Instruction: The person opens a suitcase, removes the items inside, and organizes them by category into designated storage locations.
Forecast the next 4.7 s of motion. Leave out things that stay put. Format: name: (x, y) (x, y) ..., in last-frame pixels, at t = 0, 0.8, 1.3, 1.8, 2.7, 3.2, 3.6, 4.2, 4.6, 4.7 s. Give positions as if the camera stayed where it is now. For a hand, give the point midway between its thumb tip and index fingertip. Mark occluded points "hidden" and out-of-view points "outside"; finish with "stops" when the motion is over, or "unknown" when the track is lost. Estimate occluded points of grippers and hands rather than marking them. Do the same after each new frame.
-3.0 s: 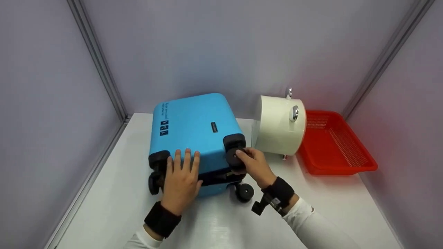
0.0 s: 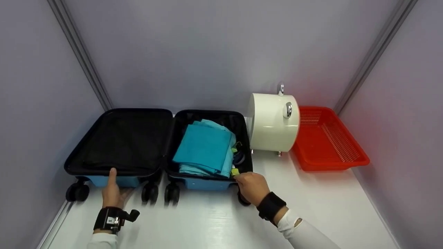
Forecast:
red plastic basket: (325, 138) (325, 138) (325, 138) (326, 140) (333, 161) (335, 162) (340, 178) (315, 198) (293, 194) (292, 194)
left hand: (115, 168) (195, 163) stops
right hand: (236, 178) (243, 162) (305, 144) (299, 153) (300, 161) (299, 158) (301, 172) (275, 191) (254, 185) (254, 184)

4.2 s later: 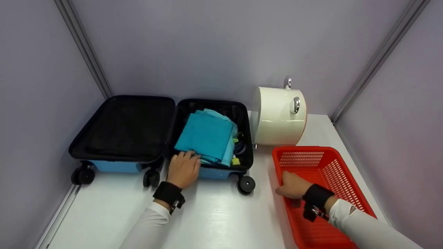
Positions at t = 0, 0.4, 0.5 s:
red plastic basket: (321, 196) (299, 191) (299, 191)
right hand: (280, 187) (259, 180) (258, 180)

